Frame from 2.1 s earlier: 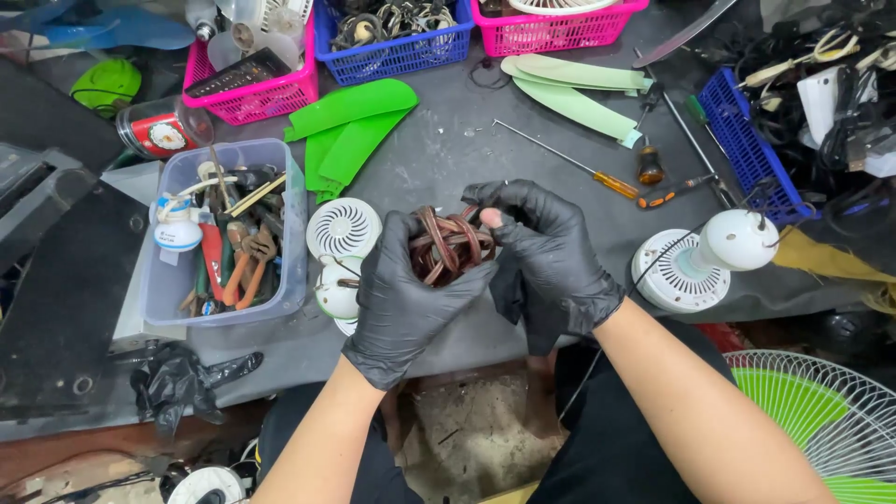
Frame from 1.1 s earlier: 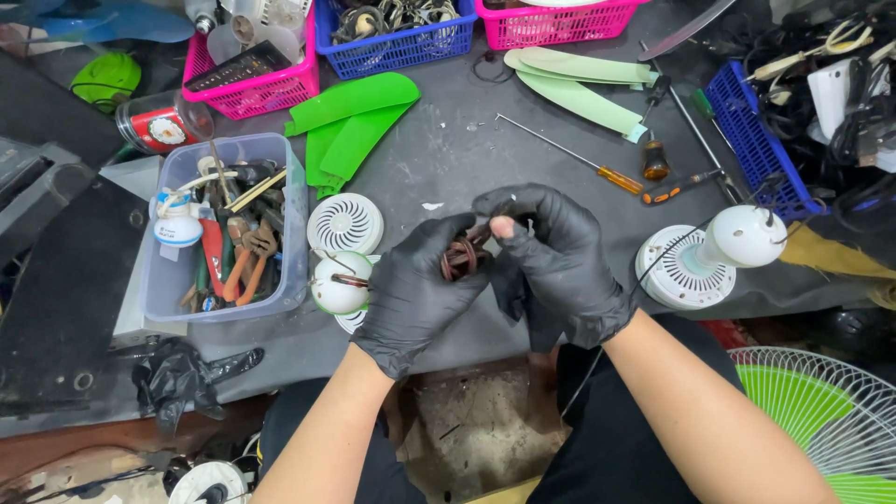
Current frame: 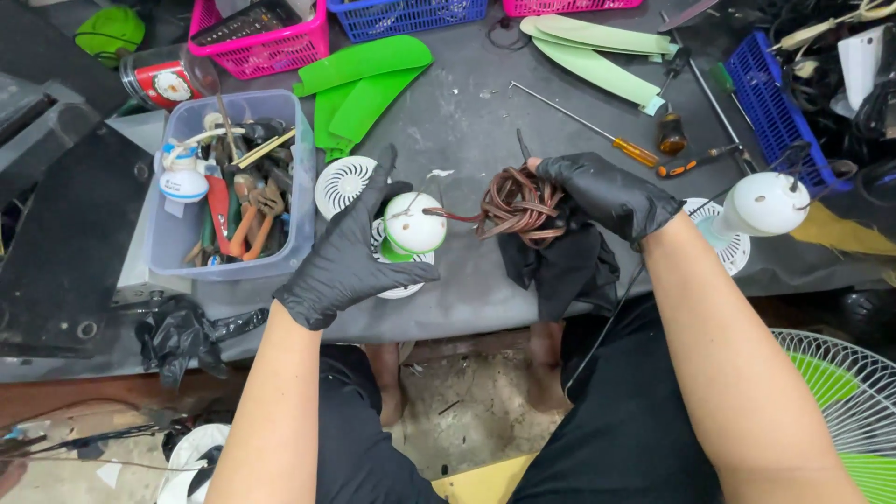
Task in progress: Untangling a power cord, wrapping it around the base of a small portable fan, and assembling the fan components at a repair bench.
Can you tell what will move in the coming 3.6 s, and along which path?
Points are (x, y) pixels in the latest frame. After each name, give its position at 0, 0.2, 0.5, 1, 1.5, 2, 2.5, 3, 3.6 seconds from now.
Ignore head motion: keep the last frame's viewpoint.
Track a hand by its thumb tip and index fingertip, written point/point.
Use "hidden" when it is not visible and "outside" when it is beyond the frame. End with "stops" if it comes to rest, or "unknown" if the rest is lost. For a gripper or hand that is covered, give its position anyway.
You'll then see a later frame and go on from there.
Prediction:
green and white mini fan body: (409, 238) (415, 243) (430, 246) (432, 240) (440, 236) (437, 231) (452, 225) (463, 254) (441, 257)
bundled brown power cord: (519, 204) (524, 214) (525, 225) (527, 212) (527, 203) (494, 239) (508, 227) (503, 235) (480, 235)
left hand: (425, 275)/(396, 174) (429, 259)/(422, 199) (442, 265)/(437, 213) (454, 262)/(438, 199) (460, 255)/(438, 189) (458, 256)/(440, 190) (456, 244)/(450, 184) (455, 265)/(462, 218) (443, 264)/(451, 225)
right hand: (526, 158)/(528, 178) (524, 169)/(540, 190) (519, 183)/(535, 200) (527, 177)/(535, 195) (537, 164)/(541, 183) (532, 153)/(526, 144) (548, 174)/(539, 168) (575, 164)/(543, 157) (529, 123)/(513, 96)

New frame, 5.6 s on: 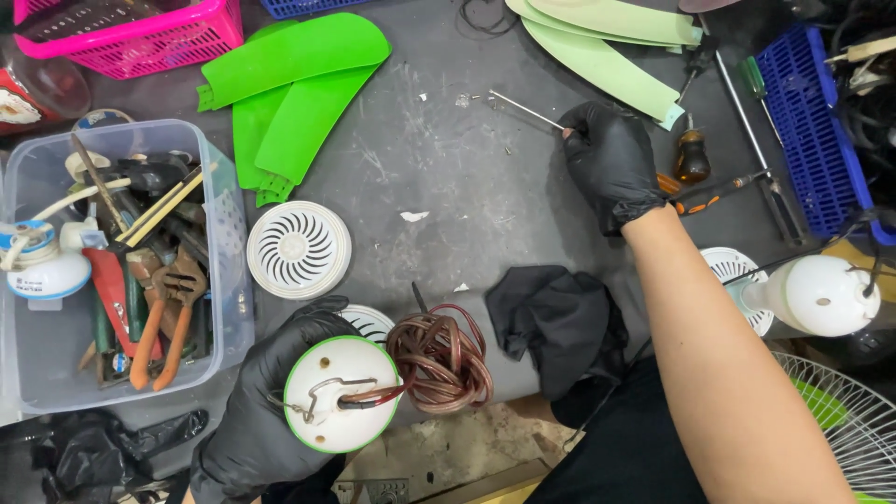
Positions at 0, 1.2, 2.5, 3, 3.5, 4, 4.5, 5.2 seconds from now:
green and white mini fan body: (344, 385) (367, 364) (416, 340) (454, 314) (558, 230) (591, 209) (491, 298) (478, 249)
bundled brown power cord: (438, 360) (460, 329) (460, 345) (512, 364) (589, 298) (609, 288) (526, 415) (516, 337)
round white slotted fan cover: (298, 249) (298, 249) (298, 249) (298, 249) (306, 245) (335, 243) (371, 300) (315, 244)
left hand: outside/(360, 444) (402, 389)/(369, 315) (442, 362)/(410, 297) (281, 300)/(270, 284) (371, 276)/(302, 215) (378, 271)/(296, 217) (296, 283)/(345, 240) (359, 266)/(274, 218)
right hand: (568, 133)/(564, 126) (531, 167)/(512, 156) (404, 406)/(388, 275) (439, 330)/(463, 258) (614, 205)/(638, 168) (659, 196)/(659, 179) (551, 273)/(511, 281) (506, 228)/(535, 194)

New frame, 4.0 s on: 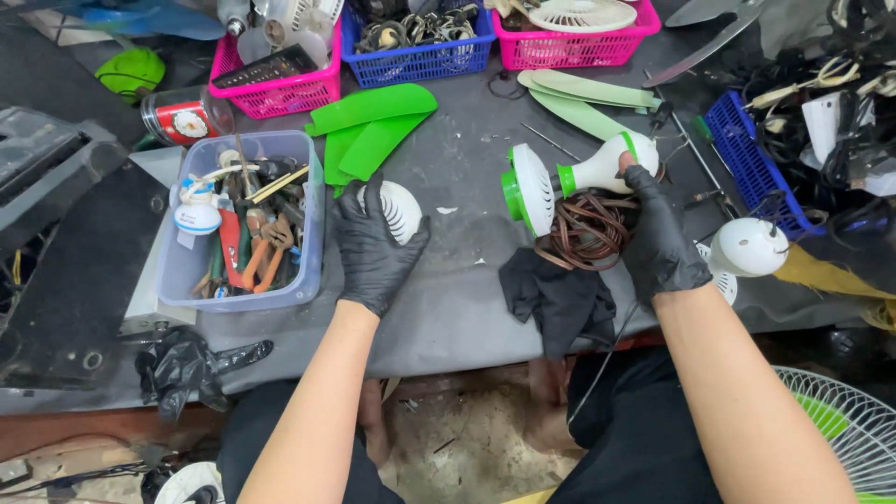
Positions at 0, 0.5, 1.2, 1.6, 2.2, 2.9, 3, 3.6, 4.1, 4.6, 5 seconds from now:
green and white mini fan body: (574, 178) (501, 193) (496, 194) (489, 195) (485, 198) (438, 238) (429, 238) (449, 260) (458, 260) (449, 248) (459, 252)
bundled brown power cord: (588, 228) (519, 238) (518, 229) (511, 233) (522, 234) (483, 211) (470, 204) (468, 212) stops
round white slotted fan cover: (393, 213) (416, 247) (380, 213) (394, 230) (369, 233) stops
black cloth: (559, 300) (559, 300) (559, 300) (559, 300) (559, 300) (559, 300) (548, 299) (465, 235) (485, 265) (476, 274) (481, 268)
left hand: (424, 224)/(373, 184) (373, 209)/(406, 193) (410, 222)/(359, 182) (421, 245)/(396, 200) (430, 210)/(406, 172) (465, 234)/(425, 192) (457, 235)/(414, 198) (451, 224)/(433, 194) (445, 226)/(428, 199) (444, 229)/(440, 207) (454, 232)/(440, 208)
right hand: (613, 156)/(621, 161) (535, 159)/(515, 193) (514, 171)/(535, 162) (497, 177)/(524, 161) (482, 186)/(512, 154) (529, 246)/(544, 234) (541, 287)/(550, 268) (482, 254)/(476, 228) (497, 248)/(488, 224) (478, 241)/(484, 241) (490, 234)/(484, 207)

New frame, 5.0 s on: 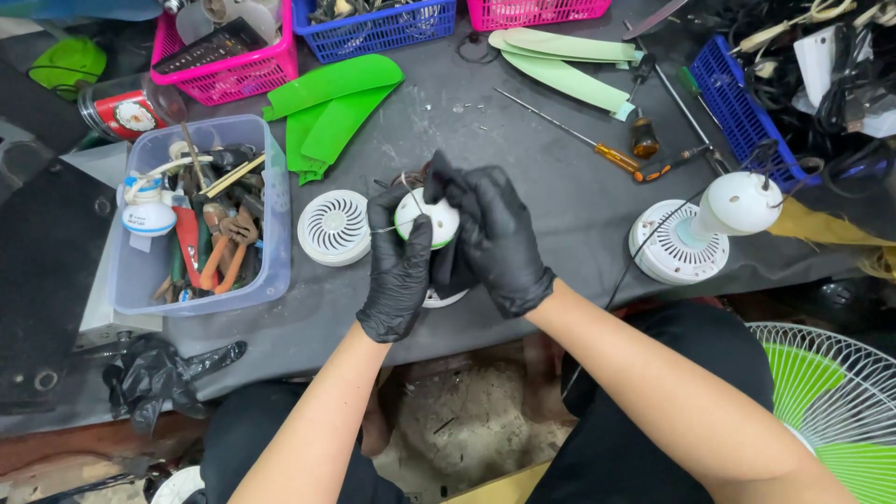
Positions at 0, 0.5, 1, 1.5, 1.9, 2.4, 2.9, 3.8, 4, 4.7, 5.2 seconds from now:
green and white mini fan body: (428, 230) (405, 224) (417, 237) (433, 247) (420, 243) (419, 248) (426, 248) (423, 249) (427, 248) stops
black cloth: (452, 245) (429, 246) (467, 268) (491, 285) (482, 289) (460, 297) (482, 297) (480, 292) (479, 286) (489, 262) (486, 284)
left hand: (420, 208)/(404, 183) (414, 218)/(396, 182) (455, 236)/(411, 182) (450, 261)/(426, 198) (443, 256)/(414, 191) (445, 258)/(414, 198) (441, 263)/(422, 219) (445, 262)/(401, 220) (438, 261)/(406, 218) (442, 257)/(420, 225) (445, 254)/(421, 230)
right hand: (458, 207)/(448, 178) (441, 226)/(428, 209) (481, 200)/(457, 189) (464, 195)/(455, 186) (456, 276)/(443, 245) (469, 292)/(449, 257) (459, 264)/(471, 258) (453, 266)/(439, 241) (461, 281)/(446, 242) (442, 306)/(432, 258) (475, 259)/(459, 239)

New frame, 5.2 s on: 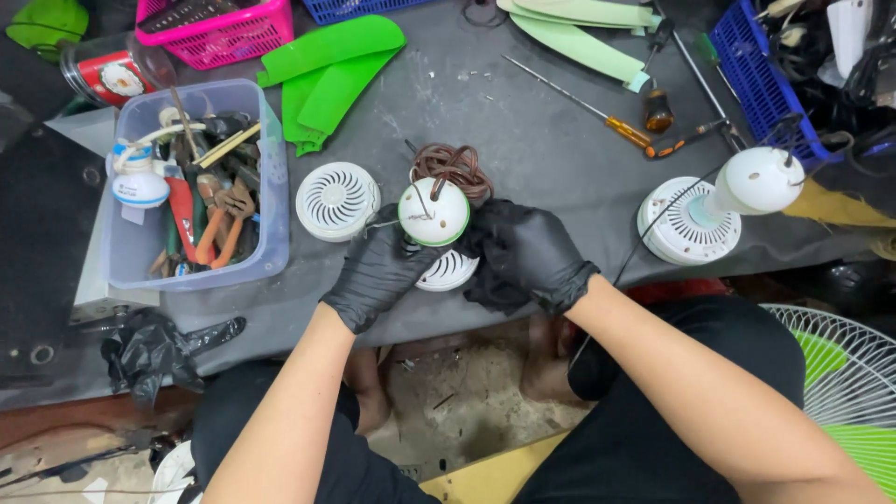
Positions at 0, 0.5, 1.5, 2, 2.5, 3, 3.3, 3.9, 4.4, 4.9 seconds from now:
green and white mini fan body: (437, 225) (391, 195) (415, 202) (427, 200) (398, 197) (402, 191) (403, 195) (390, 195) (398, 198) (384, 193)
black cloth: (493, 269) (442, 197) (481, 269) (498, 284) (492, 225) (460, 193) (498, 239) (441, 209) (469, 231) (449, 241)
left hand: (451, 237)/(426, 212) (395, 194)/(400, 178) (417, 181)/(417, 178) (443, 191)/(430, 179) (397, 164)/(424, 165) (437, 212)/(444, 203) (409, 197)/(432, 177) (407, 191)/(426, 169) stops
right hand: (482, 242)/(465, 221) (461, 260)/(451, 215) (491, 186)/(473, 180) (480, 176)/(477, 184) (505, 196)/(509, 182) (468, 212)/(463, 201) (514, 162)/(511, 148) (451, 236)/(449, 221) (471, 200)/(474, 200) (450, 194)/(472, 209)

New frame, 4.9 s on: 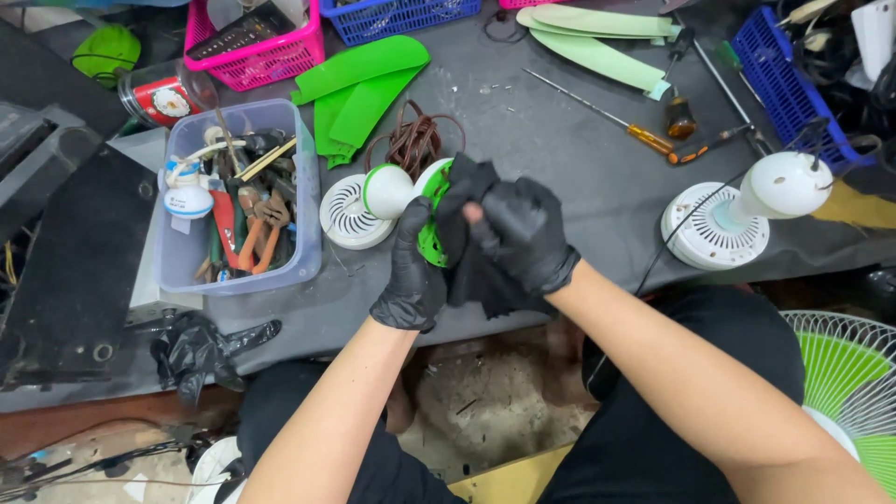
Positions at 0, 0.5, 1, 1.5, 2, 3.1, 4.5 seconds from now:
green and white mini fan body: (409, 200) (413, 201) (422, 213) (412, 209) (421, 216) (415, 202) (416, 205)
black cloth: (470, 245) (474, 249) (497, 249) (450, 189) (490, 246) (488, 264) (482, 229)
left hand: (427, 193)/(446, 181) (432, 201)/(447, 187) (437, 197)/(457, 183) (430, 208)/(445, 201) (415, 202)/(442, 185) (438, 203)/(448, 183) (396, 191)/(431, 179)
right hand: (472, 201)/(492, 214) (464, 200)/(487, 216) (485, 176)/(501, 201) (462, 234)/(451, 214) (481, 199)/(486, 194) (449, 237)/(471, 166) (479, 258)/(474, 239)

